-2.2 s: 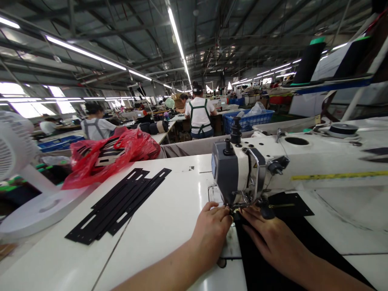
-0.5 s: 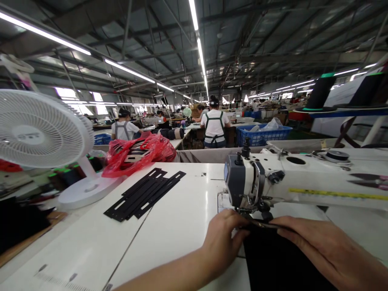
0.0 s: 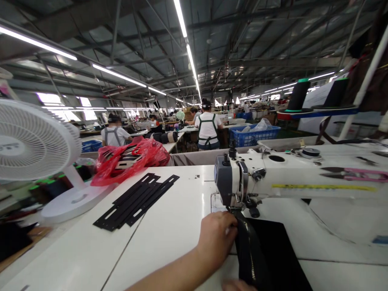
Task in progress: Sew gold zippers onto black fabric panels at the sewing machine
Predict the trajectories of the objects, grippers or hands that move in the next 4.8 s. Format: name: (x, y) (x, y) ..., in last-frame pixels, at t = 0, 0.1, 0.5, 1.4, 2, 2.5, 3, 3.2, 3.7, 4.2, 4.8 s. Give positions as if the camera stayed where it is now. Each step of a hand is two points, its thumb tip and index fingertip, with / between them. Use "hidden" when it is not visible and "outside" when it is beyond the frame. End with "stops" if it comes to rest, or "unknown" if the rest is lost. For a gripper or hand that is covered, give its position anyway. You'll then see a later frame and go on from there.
black fabric panel with gold zipper: (267, 255) (273, 257) (265, 254) (273, 261) (260, 261) (270, 281) (266, 272) (264, 273) (272, 253) (267, 241) (256, 248)
left hand: (232, 228)/(238, 228) (230, 226)/(237, 226) (227, 249)/(230, 252) (229, 238)/(230, 243) (230, 232)/(235, 225) (233, 237)/(237, 234) (234, 235)/(238, 233) (232, 237)/(237, 234) (237, 253)/(240, 251) (237, 246)/(239, 246) (231, 235)/(236, 230)

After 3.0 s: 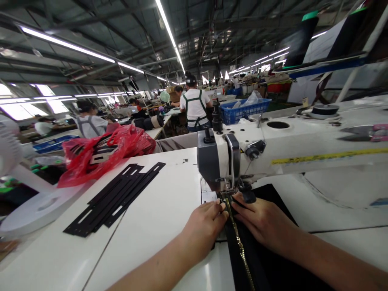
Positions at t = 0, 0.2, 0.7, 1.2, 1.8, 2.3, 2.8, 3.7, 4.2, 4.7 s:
black fabric panel with gold zipper: (264, 255) (261, 256) (270, 235) (264, 221) (252, 230) (248, 223) (248, 221) (250, 219) (255, 209) (257, 199)
left hand: (227, 220)/(231, 217) (225, 222)/(230, 217) (231, 240)/(234, 237) (231, 233)/(233, 231) (224, 219)/(229, 213) (224, 218)/(228, 214) (224, 217)/(227, 213) (224, 223)/(231, 212) (223, 238)/(234, 230) (228, 222)/(227, 224)
right hand: (240, 215)/(231, 210) (240, 226)/(234, 223) (244, 241)/(234, 221) (243, 238)/(232, 213) (235, 210)/(223, 199) (233, 205)/(225, 201) (233, 202)/(225, 199) (235, 192)/(233, 198) (249, 239)/(236, 229) (242, 220)/(234, 220)

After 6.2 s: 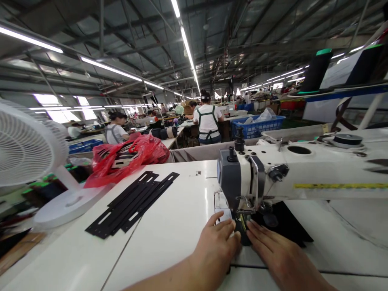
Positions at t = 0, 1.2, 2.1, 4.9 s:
black fabric panel with gold zipper: (276, 222) (276, 215) (278, 214) (306, 261)
left hand: (240, 238)/(241, 239) (240, 228)/(237, 231) (239, 226)/(236, 229) outside/(308, 282)
right hand: (266, 242)/(246, 233) (261, 224)/(243, 222) (257, 225)/(243, 223) unknown

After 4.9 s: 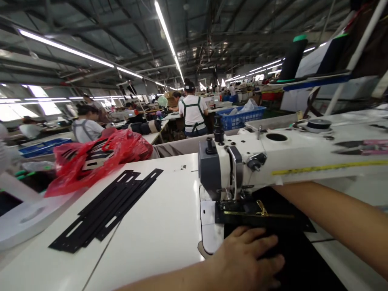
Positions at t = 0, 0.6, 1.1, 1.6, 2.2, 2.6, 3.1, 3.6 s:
black fabric panel with gold zipper: (282, 238) (292, 243) (270, 238) (270, 225) (272, 220) (272, 222) (274, 222) (266, 216)
left hand: (281, 286)/(283, 256) outside/(292, 252) (222, 219)/(225, 218) (222, 225)/(224, 222) (226, 216)/(225, 220) (225, 215)/(225, 217) stops

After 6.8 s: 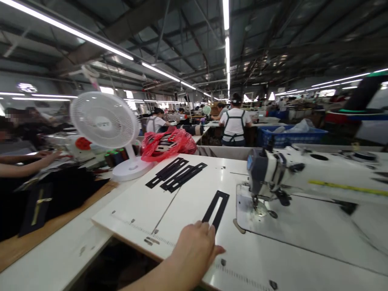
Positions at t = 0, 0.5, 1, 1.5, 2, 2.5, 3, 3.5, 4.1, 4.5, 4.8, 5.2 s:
black fabric panel with gold zipper: hidden hidden hidden outside outside (299, 286) (309, 281) (305, 275) (303, 268) (309, 271) (312, 273) (309, 270)
black slotted zipper facing strip: (215, 213) (216, 215) (217, 217) (218, 219) (218, 219) (218, 219) (218, 219) (218, 219) (225, 255) (230, 254) (233, 253) (243, 247)

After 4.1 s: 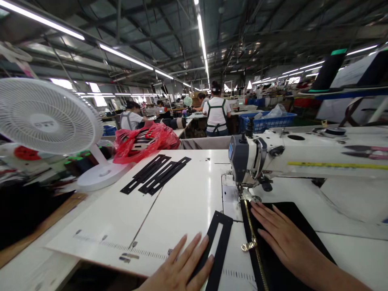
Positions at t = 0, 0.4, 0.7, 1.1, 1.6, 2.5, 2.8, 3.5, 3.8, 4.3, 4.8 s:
black fabric panel with gold zipper: (285, 247) (291, 250) (294, 251) (291, 247) (288, 240) (287, 246) (288, 247) (284, 228) (284, 223) (281, 216) (281, 213)
black slotted zipper facing strip: (212, 251) (217, 249) (219, 249) (229, 241) (253, 239) (251, 238) (255, 239) (251, 231) (252, 225) (251, 218) (251, 217)
left hand: (193, 277)/(214, 260) outside/(219, 244) (204, 278)/(221, 242) (222, 215)/(231, 211) (246, 224)/(248, 225) (243, 228)/(243, 223) (252, 231)/(248, 225) (249, 222)/(249, 218) (246, 213)/(249, 210) (246, 207)/(249, 206) (247, 206)/(249, 206)
right hand: (260, 230)/(250, 209) (254, 274)/(251, 258) (263, 232)/(253, 213) (261, 227)/(252, 208) (260, 231)/(248, 208) (256, 235)/(244, 212) (262, 233)/(248, 212) (265, 234)/(252, 211) (262, 222)/(250, 206) (262, 218)/(251, 203) (262, 217)/(251, 202)

